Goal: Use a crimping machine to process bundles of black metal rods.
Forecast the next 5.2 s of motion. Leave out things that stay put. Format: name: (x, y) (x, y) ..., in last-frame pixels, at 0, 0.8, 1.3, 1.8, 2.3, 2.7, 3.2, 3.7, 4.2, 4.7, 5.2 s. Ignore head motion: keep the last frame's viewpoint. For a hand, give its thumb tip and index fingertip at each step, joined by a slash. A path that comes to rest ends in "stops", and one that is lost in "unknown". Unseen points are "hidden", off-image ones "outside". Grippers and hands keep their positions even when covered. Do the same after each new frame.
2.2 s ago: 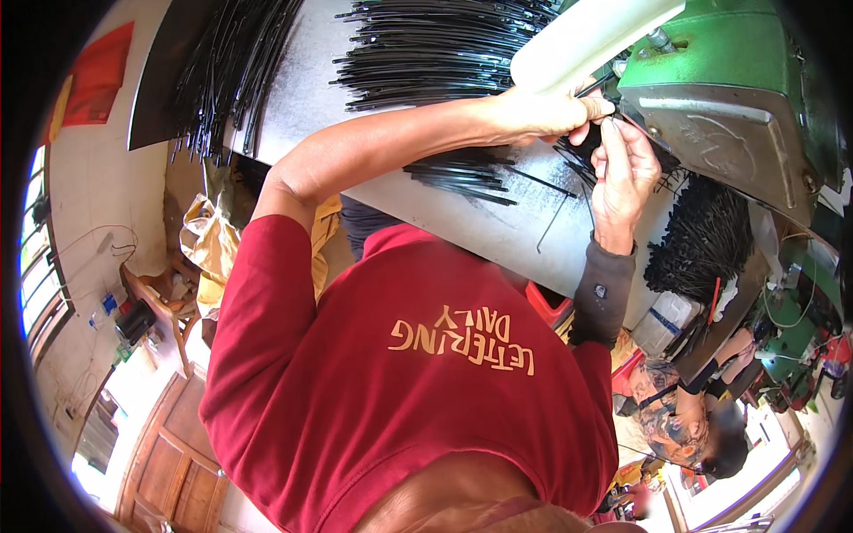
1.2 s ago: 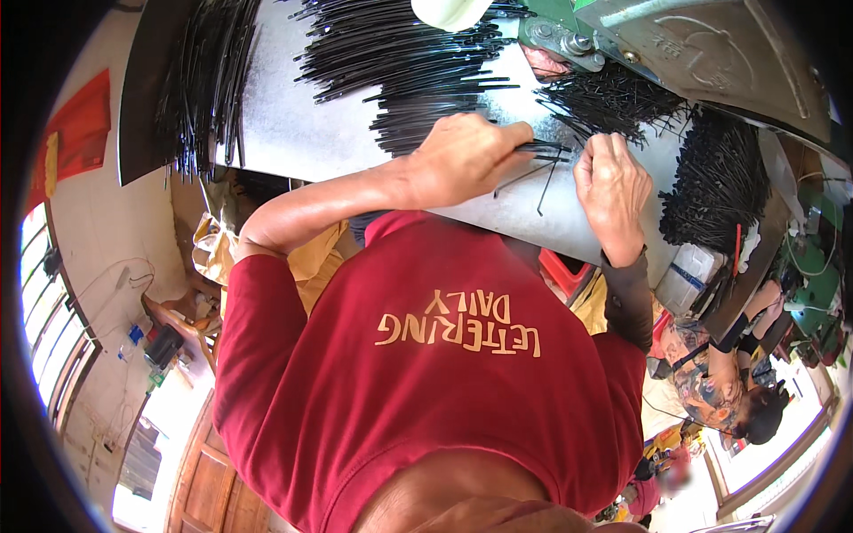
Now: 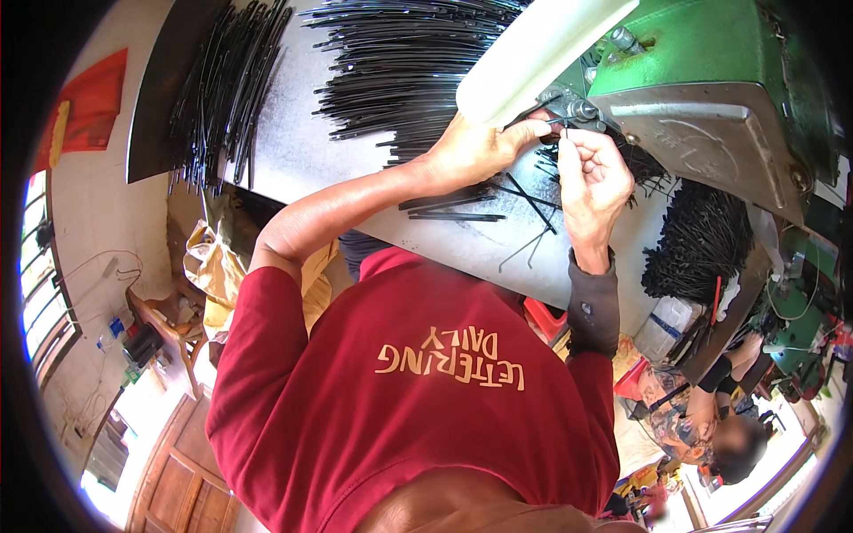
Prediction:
thin hooked wire: (565, 128) hidden hidden hidden (552, 245) stops
left hand: (548, 127)/(547, 126) (553, 129)/(574, 107) (544, 123)/(571, 101) (509, 198)/(548, 184) (547, 139)/(548, 132) (547, 124)/(543, 146) (549, 126)/(538, 141) (576, 117)/(560, 120) (585, 113)/(565, 116) stops
right hand: (563, 142)/(567, 134) (596, 133)/(593, 127) (590, 130)/(582, 129) (581, 192)/(584, 181) (585, 179)/(586, 163) (567, 161)/(567, 149) (557, 150)/(558, 142) (581, 138)/(580, 134) (590, 129)/(588, 125) stops

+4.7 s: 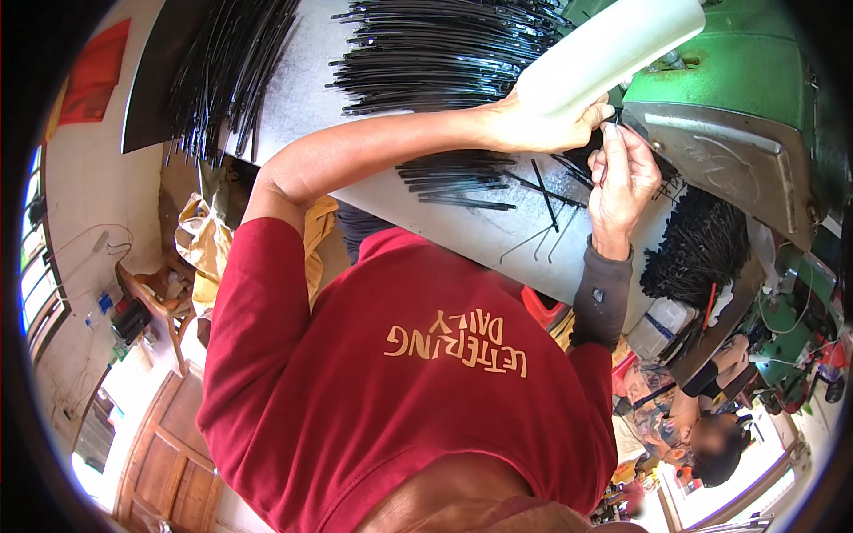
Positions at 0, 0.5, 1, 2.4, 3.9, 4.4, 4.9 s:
left hand: (610, 110)/(586, 111) (604, 111)/(580, 110) (593, 117)/(576, 116) (511, 197)/(529, 175) (526, 194)/(533, 160) (572, 130)/(574, 119) (573, 111)/(573, 110)
right hand: (609, 131)/(607, 122) (604, 128)/(603, 125) (618, 129)/(604, 131) (639, 221)/(650, 208) (565, 205)/(565, 199) (579, 172)/(584, 154) (582, 140)/(588, 131)

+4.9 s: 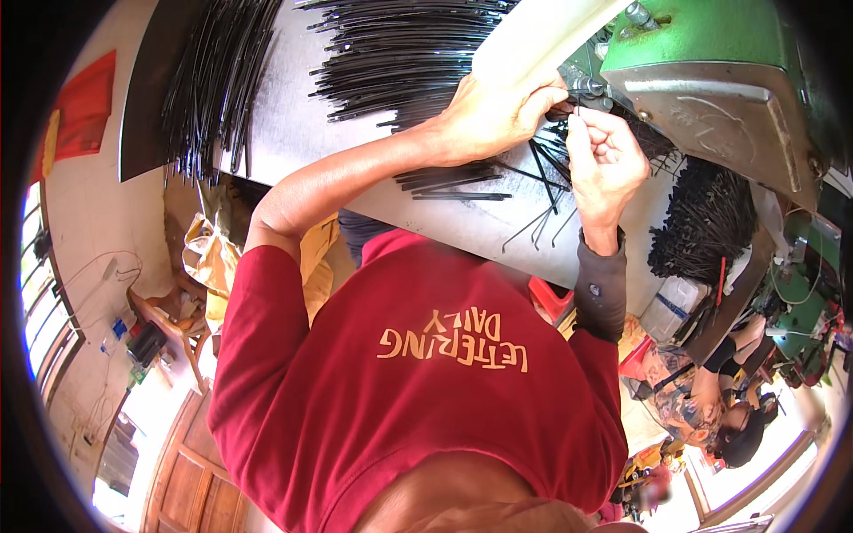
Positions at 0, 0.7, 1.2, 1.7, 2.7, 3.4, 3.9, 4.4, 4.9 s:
left hand: (558, 93)/(559, 92) (554, 92)/(552, 95) (582, 97)/(595, 79) (567, 113)/(579, 79) (400, 510)/(480, 517) outside outside outside outside
right hand: (571, 121)/(576, 112) (569, 114)/(577, 107) (597, 108)/(596, 105) (600, 106)/(579, 112) (521, 153)/(493, 171) (520, 146)/(493, 163) (512, 151)/(485, 170) (510, 153)/(483, 170) (519, 151)/(490, 166)

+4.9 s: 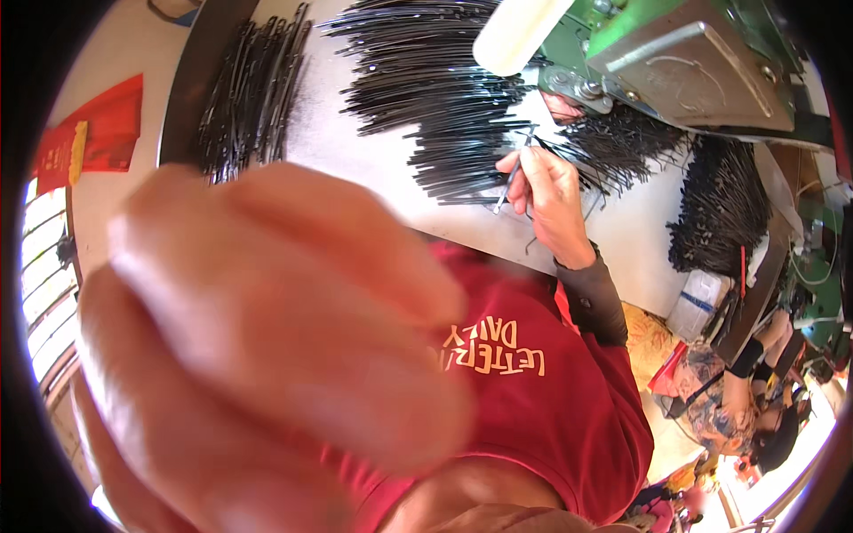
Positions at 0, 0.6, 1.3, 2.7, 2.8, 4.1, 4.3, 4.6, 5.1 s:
short black metal rod: (512, 176) (506, 188) (488, 216) (578, 137) (578, 137) (593, 136) (591, 137) (565, 125) (581, 122)
bundle of long black rods: hidden hidden (439, 10) (557, 114) (556, 114) hidden hidden (554, 99) (564, 89)
left hand: (210, 500)/(171, 503) (306, 93)/(321, 74) (429, 10)/(431, 6) (547, 93)/(552, 83) (547, 94)/(552, 83) (567, 102)/(569, 90) (560, 105)/(564, 80) (527, 121)/(518, 134) (513, 107)/(509, 104)
right hand: (528, 153)/(504, 170) (510, 180)/(501, 175) (512, 220)/(508, 212) (566, 134)/(566, 120) (566, 134)/(566, 120) (586, 130)/(586, 119) (586, 129)/(589, 123) (597, 115)/(573, 112) (618, 129)/(588, 109)

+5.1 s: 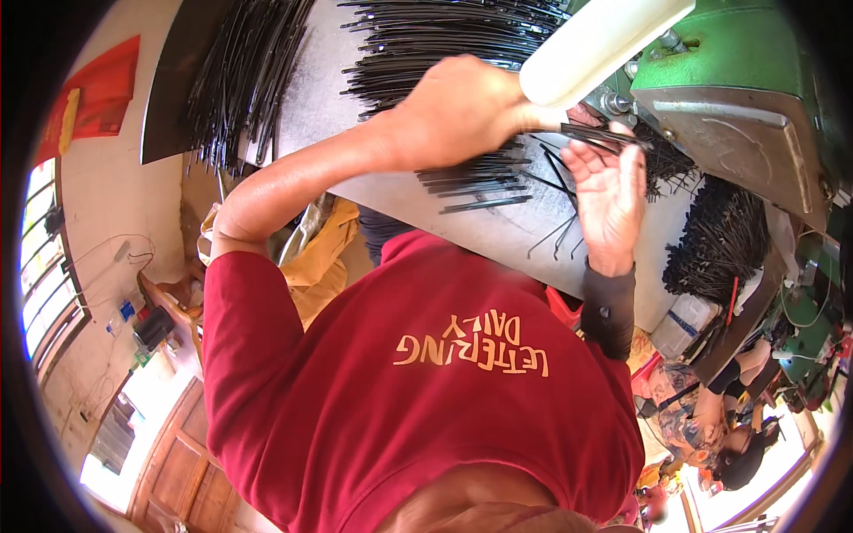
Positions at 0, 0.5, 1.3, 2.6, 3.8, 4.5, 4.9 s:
short black metal rod: (602, 136) (649, 131) (652, 131) hidden hidden hidden hidden
bundle of long black rods: (592, 99) (604, 91) (612, 96) (602, 117) (565, 162) (527, 174) (527, 179)
left hand: (536, 113)/(531, 108) (569, 57)/(587, 72) (582, 61)/(595, 73) (577, 90)/(589, 97) (586, 120)/(599, 137) (604, 112)/(600, 121) (606, 118)/(608, 103)
right hand: (640, 151)/(613, 123) (681, 157)/(666, 136) (679, 156)/(664, 136) (665, 219)/(630, 193) (615, 151)/(619, 139) (608, 136)/(606, 129) unknown

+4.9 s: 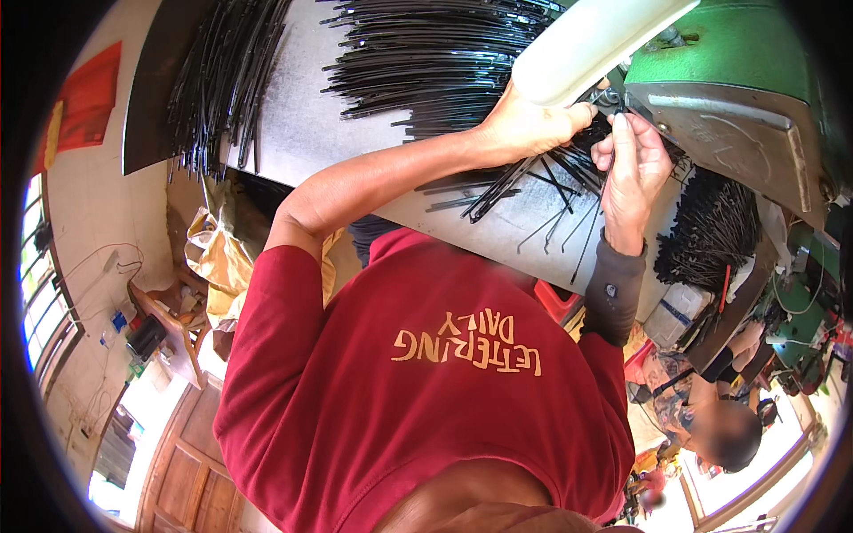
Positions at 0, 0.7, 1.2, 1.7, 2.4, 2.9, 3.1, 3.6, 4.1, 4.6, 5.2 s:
bundle of long black rods: (517, 173) (525, 170) (533, 172) (539, 170) (528, 162) (314, 102) (309, 104) (294, 109) stops
left hand: (597, 111)/(599, 94) (606, 115)/(615, 99) (611, 120)/(610, 102) (621, 111)/(614, 95) (624, 109)/(601, 87) (371, 7)/outside (376, 34)/(374, 11) (431, 300)/(516, 307) (442, 327)/(477, 344) (452, 172)/(468, 160) (454, 170)/(467, 160)

